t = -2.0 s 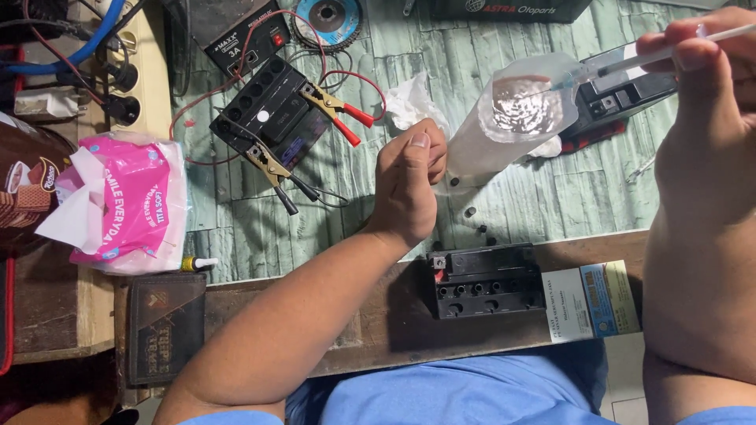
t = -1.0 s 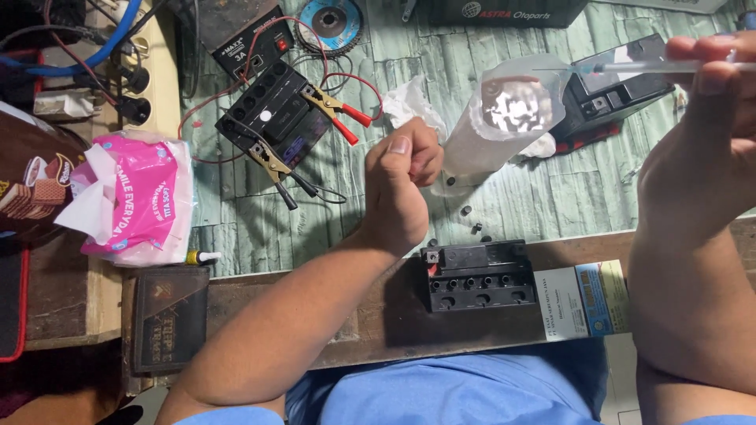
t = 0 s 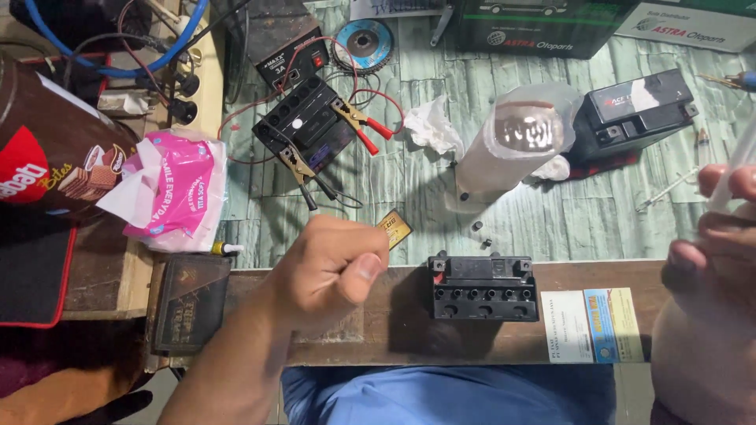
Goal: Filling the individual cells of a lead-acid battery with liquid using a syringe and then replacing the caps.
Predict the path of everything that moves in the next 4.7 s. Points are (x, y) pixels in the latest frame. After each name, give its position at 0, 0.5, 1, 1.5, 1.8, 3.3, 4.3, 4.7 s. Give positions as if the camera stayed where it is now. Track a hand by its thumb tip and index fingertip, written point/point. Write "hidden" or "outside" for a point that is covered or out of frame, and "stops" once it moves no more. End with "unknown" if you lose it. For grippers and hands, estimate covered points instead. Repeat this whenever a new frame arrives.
thin syringe with blue needle hub: (737, 165) (581, 240) (584, 267) (415, 205) (425, 218) (455, 254) (447, 232) (444, 230)
crumpled white tissue: (552, 170) (552, 170) (552, 170) (552, 170) (550, 170) (612, 225) (519, 204) (519, 204)
black battery with torn label: (632, 116) (632, 116) (632, 116) (632, 116) (632, 116) (632, 116) (623, 111) (607, 112)
left hand: (375, 265)/(356, 286) (404, 276)/(376, 282) (439, 308)/(421, 303) (418, 228)/(426, 255) (425, 224)/(420, 248) (451, 257)/(431, 270) (442, 240)/(438, 255) (438, 235)/(436, 250)
right hand: (663, 238)/(708, 230) (575, 285)/(578, 275) (566, 337)/(573, 324) (547, 223)/(554, 201) (556, 184)/(560, 162) (610, 245)/(652, 193) (569, 168)/(585, 84) (572, 140)/(602, 100)

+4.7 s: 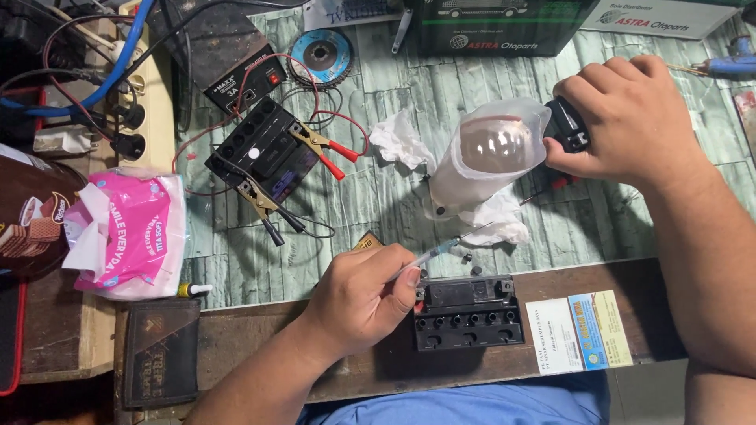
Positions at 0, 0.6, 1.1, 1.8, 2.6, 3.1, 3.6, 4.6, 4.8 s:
thin syringe with blue needle hub: (419, 260) (413, 267) (408, 253) (399, 258) (404, 249) (403, 253) stops
crumpled white tissue: (496, 221) (496, 221) (501, 229) (503, 236) stops
black battery with torn label: (579, 116) (589, 130) (608, 118) stops
tall translucent plastic container: (486, 157) (486, 157) (486, 157) (491, 152) (502, 140) stops
small black battery cap: (441, 211) (441, 211) (441, 211) (441, 211) (441, 211) (441, 211) (438, 243) (431, 318) (428, 319)
small black battery cap: (457, 242) (457, 242) (457, 242) (457, 242) (457, 242) (451, 238) (469, 259) (513, 313) (513, 315)
left hand: (412, 272)/(413, 283) (401, 271)/(413, 275) (393, 265)/(390, 265) (394, 266)/(394, 267) (392, 257)/(396, 248) (410, 242)/(437, 220) (422, 227)/(433, 220) (422, 321)/(431, 313) (421, 324)/(425, 318)
right hand: (546, 144)/(573, 101) (569, 136)/(587, 100) (522, 240)/(523, 226) (499, 197)/(539, 80) (580, 222)/(600, 218) (475, 258)/(453, 243) (489, 246)/(473, 231) (529, 335)/(523, 316) (532, 338)/(525, 314)

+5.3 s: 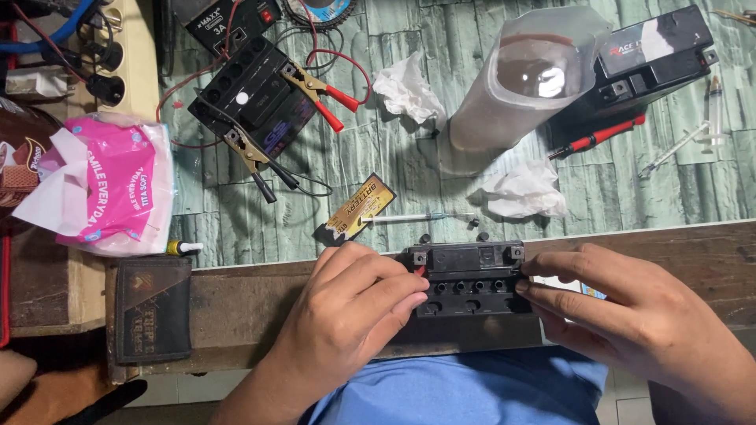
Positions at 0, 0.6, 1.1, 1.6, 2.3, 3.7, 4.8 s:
crumpled white tissue: (524, 190) (524, 190) (524, 190) (524, 190) hidden (505, 202) (534, 188)
small black battery cap: (435, 133) (435, 133) (435, 133) (435, 133) (433, 131) (419, 191) (416, 194)
left hand: (418, 293)/(420, 285) (422, 288)/(429, 268) (420, 277)/(421, 260) (419, 183)/(435, 172) (403, 166)/(418, 150) (415, 204)/(413, 198) (415, 207)/(412, 201)
right hand: (543, 315)/(530, 288) (543, 310)/(528, 284) (562, 272)/(539, 254) (513, 218)/(512, 206) (500, 225)/(495, 211) (521, 242)/(491, 218) (552, 209)/(555, 196)

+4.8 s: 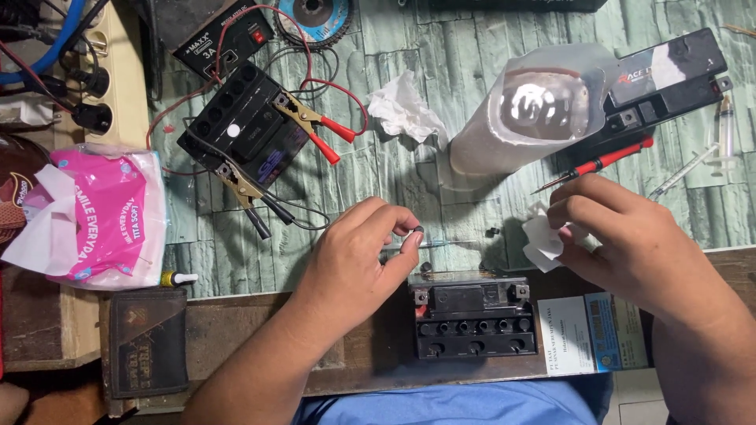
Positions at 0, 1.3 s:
right hand: (558, 236)/(562, 224) (567, 222)/(557, 224)

